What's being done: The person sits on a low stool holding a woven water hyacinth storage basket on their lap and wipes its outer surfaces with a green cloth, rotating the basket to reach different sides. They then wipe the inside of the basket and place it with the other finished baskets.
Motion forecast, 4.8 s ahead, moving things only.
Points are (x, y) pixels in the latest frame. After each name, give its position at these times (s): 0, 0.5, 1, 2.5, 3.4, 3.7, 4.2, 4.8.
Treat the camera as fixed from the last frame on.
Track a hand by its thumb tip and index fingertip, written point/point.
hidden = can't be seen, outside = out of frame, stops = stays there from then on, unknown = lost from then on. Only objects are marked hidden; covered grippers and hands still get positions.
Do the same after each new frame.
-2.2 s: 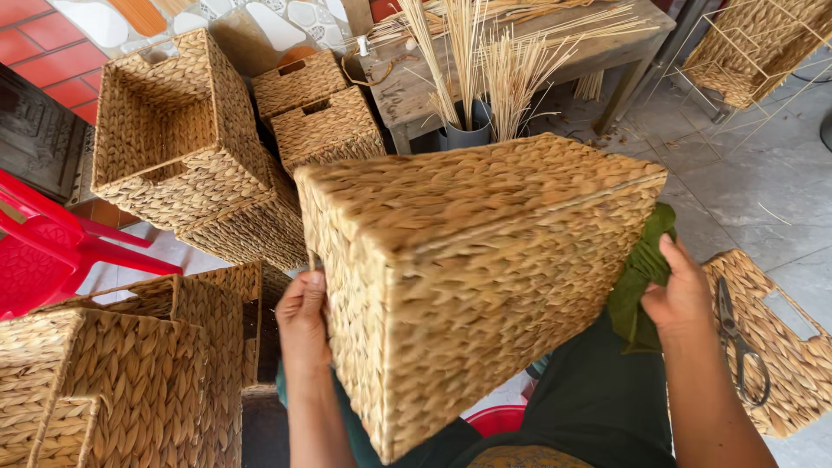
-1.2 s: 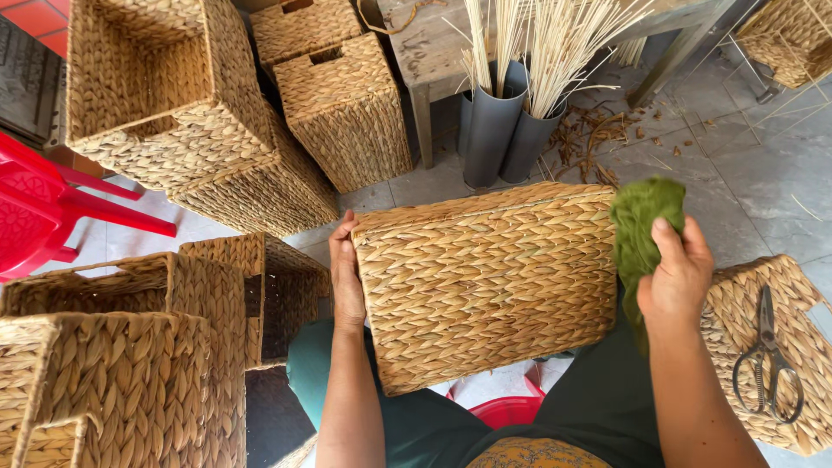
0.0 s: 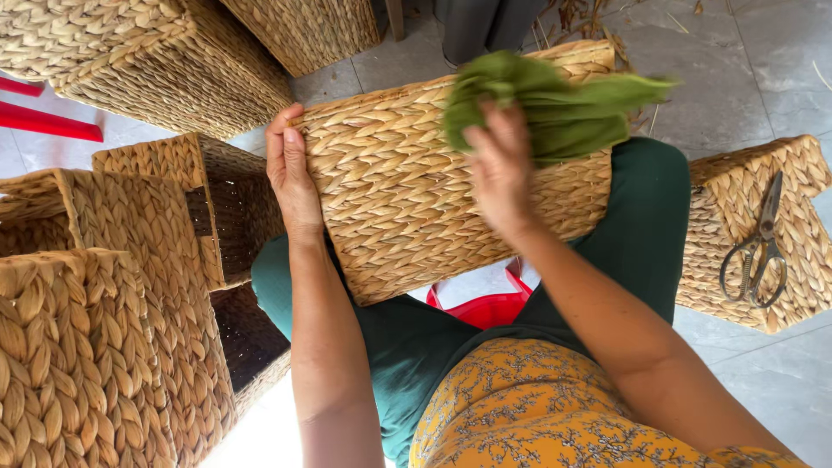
woven water hyacinth basket: (449, 175) (451, 169) (453, 170) (453, 175) (451, 165) (450, 166) (454, 172) (469, 171)
green cloth: (539, 107) (500, 131) (512, 155) (559, 203) (573, 149) (513, 164) (529, 122) (388, 165)
right hand: (476, 149)/(463, 133) (484, 183)/(472, 164) (452, 214)/(442, 198) (546, 256)/(546, 239) (557, 174)/(565, 150) (453, 194)/(456, 173) (526, 140)/(521, 124) (354, 215)/(345, 195)

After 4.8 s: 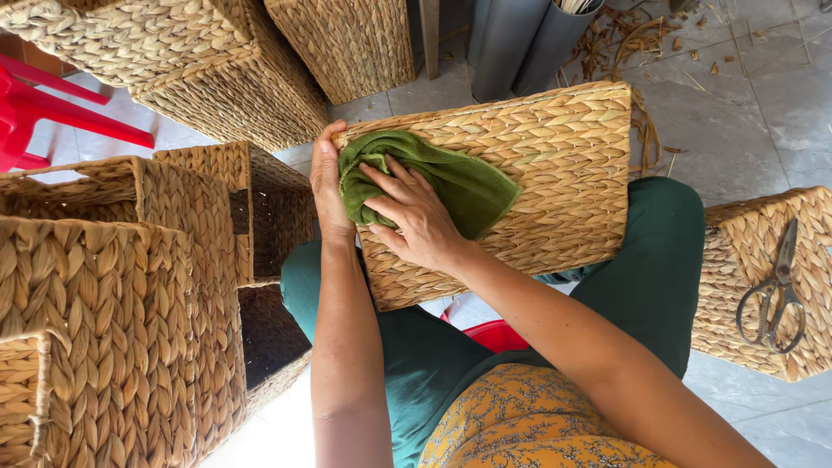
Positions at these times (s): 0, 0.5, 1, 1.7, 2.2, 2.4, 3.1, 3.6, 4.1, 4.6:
woven water hyacinth basket: (494, 192) (476, 196) (488, 192) (491, 190) (498, 192) (496, 191) (499, 189) (498, 193) (491, 191) (478, 187)
green cloth: (419, 182) (610, 131) (405, 200) (550, 168) (465, 206) (594, 178) (419, 232) (592, 197) (430, 249) (622, 181)
left hand: (323, 139)/(345, 124) (337, 134)/(353, 120) (331, 139)/(345, 125) (346, 134)/(359, 121) (341, 139)/(355, 125) (347, 134)/(360, 120) (340, 141)/(351, 125) (347, 134)/(359, 119) (333, 142)/(345, 126) (330, 138)/(341, 120)
right hand: (382, 226)/(377, 206) (595, 143)/(608, 118) (387, 257)/(381, 239) (520, 201)/(531, 181) (470, 245)/(466, 233) (574, 208)/(584, 190) (428, 281)/(423, 271) (554, 233)/(568, 215) (435, 287)/(438, 280) (616, 181)/(632, 168)

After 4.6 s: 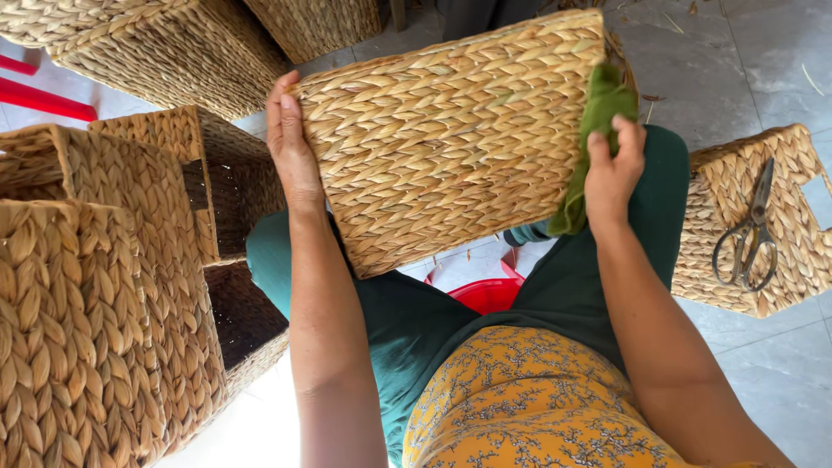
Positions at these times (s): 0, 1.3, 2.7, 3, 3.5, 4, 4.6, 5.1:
woven water hyacinth basket: (452, 143) (448, 131) (443, 149) (471, 168) (509, 183) (518, 170) stops
green cloth: (601, 130) (611, 115) (619, 85) (675, 107) outside (359, 163) (560, 78) (395, 114)
left hand: (284, 95)/(296, 74) (220, 169)/(234, 124) (308, 265)/(300, 258) (318, 291)/(312, 290) (351, 276)/(353, 278) (351, 266)/(355, 267) (359, 267)/(364, 262) (349, 271)/(353, 264)
right hand: (595, 130)/(611, 115) (641, 87)/(631, 56) (631, 100)/(612, 87) (687, 124)/(658, 100) outside (388, 193)/(367, 184) (561, 106)/(556, 82) (386, 157)/(372, 131)

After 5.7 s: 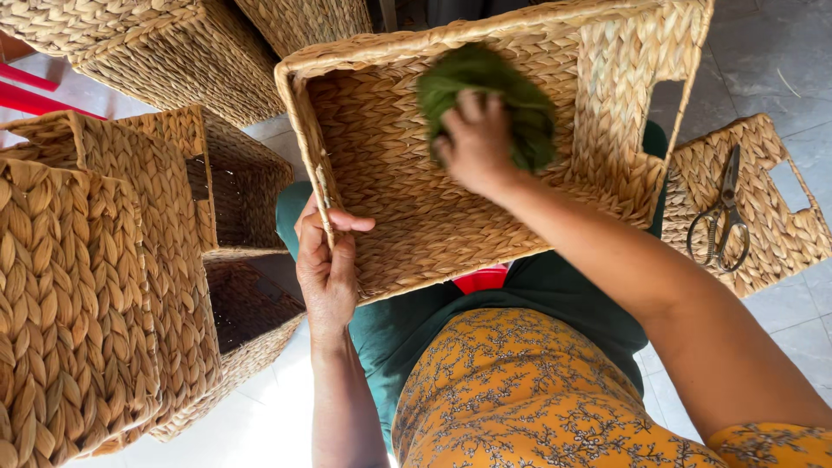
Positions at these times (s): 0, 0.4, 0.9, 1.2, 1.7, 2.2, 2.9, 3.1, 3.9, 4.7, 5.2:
green cloth: (486, 101) (423, 144) (502, 155) (447, 183) (517, 169) (426, 113) (499, 95) (438, 108) (501, 97) (535, 125) (435, 188)
left hand: (345, 233)/(356, 224) (339, 232)/(340, 220) (345, 227)/(348, 216) (341, 230)/(342, 220) (344, 228)/(347, 213) (337, 230)/(333, 216) (341, 232)/(339, 211) (340, 231)/(336, 207) (342, 232)/(342, 212) (345, 225)/(343, 213) (345, 225)/(348, 216)
right hand: (442, 142)/(446, 113) (429, 191)/(409, 186) (483, 181)/(475, 164) (372, 238)/(367, 222) (534, 180)/(532, 171) (387, 165)/(373, 123) (434, 114)/(452, 81) (362, 158)/(361, 120) (444, 147)/(447, 106) (541, 141)/(543, 114) (379, 236)/(374, 224)

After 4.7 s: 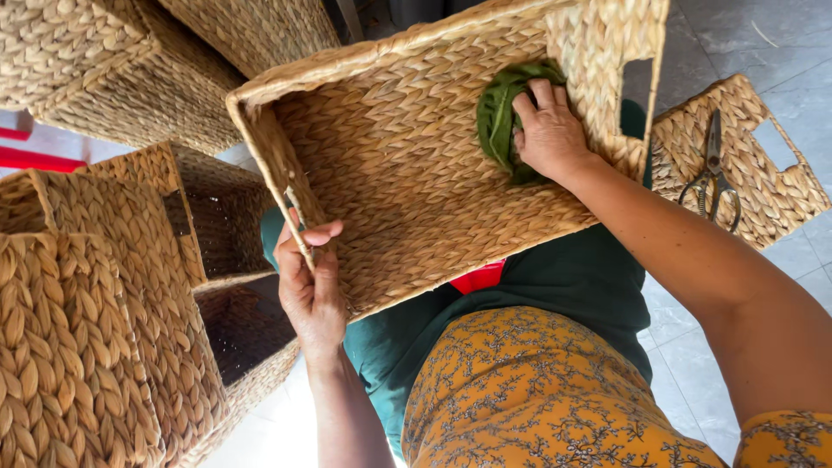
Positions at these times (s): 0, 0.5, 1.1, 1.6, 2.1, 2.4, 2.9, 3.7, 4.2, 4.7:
woven water hyacinth basket: (455, 149) (455, 147) (465, 146) (456, 148) (447, 156) (448, 152) (461, 150) (470, 144) (471, 140) (478, 138)
green cloth: (511, 114) (418, 192) (500, 167) (396, 229) (483, 181) (397, 237) (517, 169) (438, 196) (480, 178) (458, 190)
left hand: (327, 247)/(322, 237) (327, 247)/(328, 239) (330, 244)/(333, 232) (318, 255)/(316, 245) (315, 251)/(316, 242) (317, 252)/(317, 247) (330, 251)/(332, 240) (331, 250)/(341, 225) stops
right hand: (519, 131)/(517, 103) (368, 248)/(362, 236) (509, 187)/(507, 188) (367, 276)/(346, 251) (500, 200)/(501, 191) (365, 302)/(351, 287) (526, 197)/(532, 186) (451, 205)/(448, 188) (465, 200)/(461, 195) (495, 200)/(491, 194)

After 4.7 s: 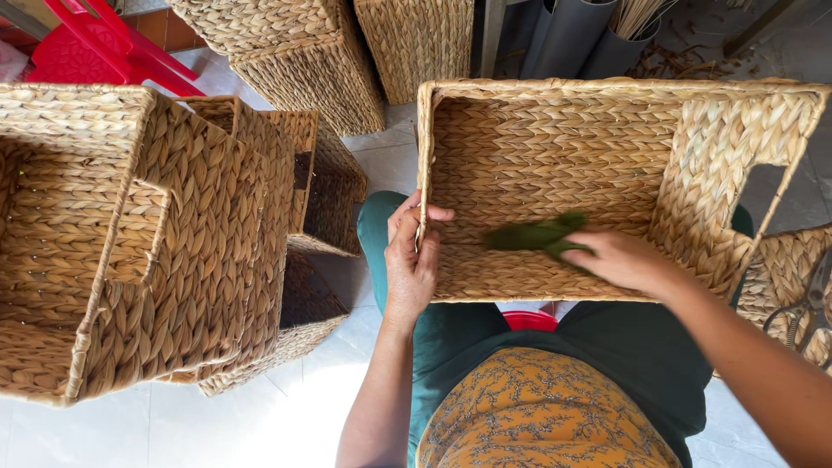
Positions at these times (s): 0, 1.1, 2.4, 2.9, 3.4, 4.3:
woven water hyacinth basket: (598, 189) (592, 190) (569, 181) (506, 152) (488, 138) (492, 135)
green cloth: (539, 237) (615, 239) (565, 230) (491, 253) (545, 227) (535, 224)
left hand: (430, 232)/(446, 217) (437, 258)/(426, 223) (470, 100)/(454, 35) (447, 257)/(380, 223) (435, 260)/(367, 223) (437, 260)/(363, 214)
right hand: (573, 257)/(569, 251) (637, 260)/(640, 251) (551, 255)/(555, 233) (482, 288)/(480, 280) (560, 233)/(553, 207) (547, 245)/(536, 223)

